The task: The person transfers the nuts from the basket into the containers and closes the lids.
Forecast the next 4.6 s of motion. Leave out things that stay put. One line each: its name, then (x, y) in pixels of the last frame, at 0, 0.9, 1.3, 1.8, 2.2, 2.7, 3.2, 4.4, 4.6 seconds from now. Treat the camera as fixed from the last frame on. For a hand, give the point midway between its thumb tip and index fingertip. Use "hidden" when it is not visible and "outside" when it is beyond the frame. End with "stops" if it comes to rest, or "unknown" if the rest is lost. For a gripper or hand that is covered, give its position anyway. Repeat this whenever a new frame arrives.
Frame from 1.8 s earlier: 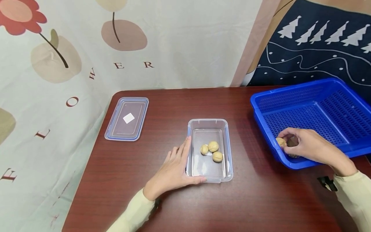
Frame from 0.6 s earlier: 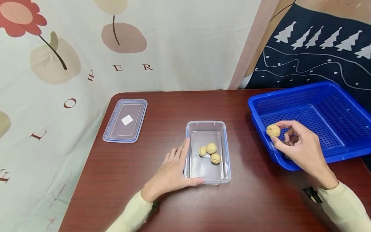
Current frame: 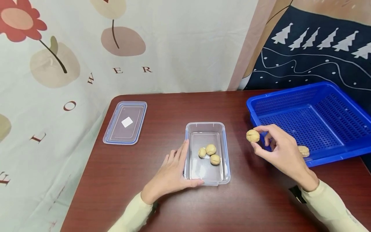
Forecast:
round tan walnut: (253, 136) (234, 143) (223, 151) (218, 154) (214, 158) (208, 160) stops
right hand: (250, 139) (230, 146) (219, 153) (214, 155) (210, 159) (203, 162) (202, 160) (214, 153) (218, 152)

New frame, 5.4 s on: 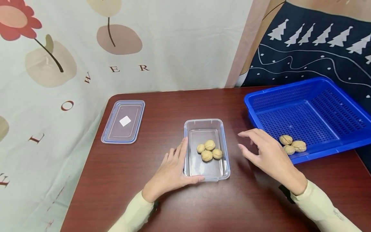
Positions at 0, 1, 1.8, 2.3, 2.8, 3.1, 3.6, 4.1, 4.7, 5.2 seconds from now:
round tan walnut: (289, 150) (289, 150) (289, 150) (289, 150) (289, 150) (289, 150) (280, 150) (275, 140) (277, 126) (274, 128)
right hand: (235, 141) (265, 132) (270, 139) (273, 143) (279, 146) (281, 149) (276, 153) (270, 141) (273, 128) (271, 130)

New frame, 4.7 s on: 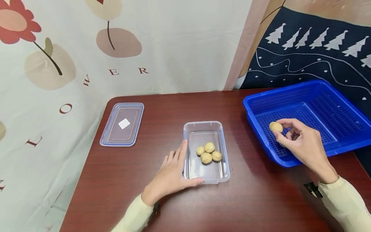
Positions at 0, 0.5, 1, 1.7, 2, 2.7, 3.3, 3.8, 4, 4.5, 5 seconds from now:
round tan walnut: (277, 128) (273, 129) (260, 138) (248, 146) (242, 148) (226, 154) (216, 161) (215, 162) (215, 162) (217, 163) (218, 166)
right hand: (272, 130) (271, 131) (257, 139) (244, 149) (239, 151) (221, 156) (211, 163) (209, 163) (209, 164) (210, 163) (224, 152)

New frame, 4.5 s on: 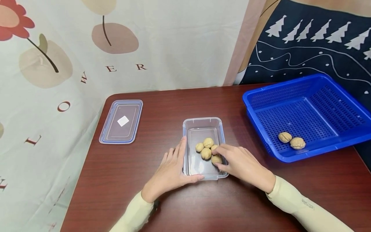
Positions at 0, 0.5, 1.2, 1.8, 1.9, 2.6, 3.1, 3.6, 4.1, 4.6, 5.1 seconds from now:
ridged tan walnut: (285, 137) (285, 137) (285, 137) (285, 137) (285, 137) (285, 137) (286, 136) (285, 137) (286, 131) (283, 126) (276, 126)
right hand: (209, 160) (223, 149) (258, 132) (269, 130) (269, 131) (276, 134) (280, 134) (278, 139) (279, 132) (278, 126) (271, 126)

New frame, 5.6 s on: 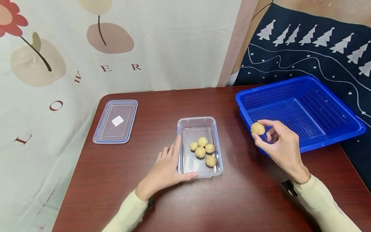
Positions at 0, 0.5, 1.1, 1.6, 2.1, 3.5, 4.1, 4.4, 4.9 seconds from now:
ridged tan walnut: (258, 129) (238, 138) (213, 152) (204, 159) (202, 160) (197, 162) stops
right hand: (252, 130) (233, 140) (207, 154) (198, 161) (196, 163) (234, 138) (260, 134) (268, 133) (276, 131)

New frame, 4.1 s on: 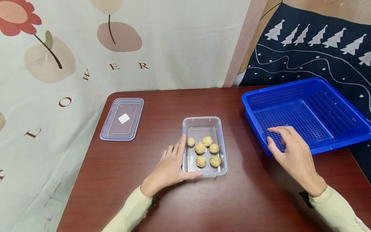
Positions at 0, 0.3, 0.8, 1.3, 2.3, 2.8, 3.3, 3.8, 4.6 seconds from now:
oval tan walnut: (293, 144) (293, 144) (293, 144) (293, 144) (288, 137) (283, 129) (276, 126) (268, 126) (245, 134)
right hand: (265, 135) (273, 134) (282, 132) (288, 140) (283, 138) (280, 130) (273, 128) (266, 128) (242, 137)

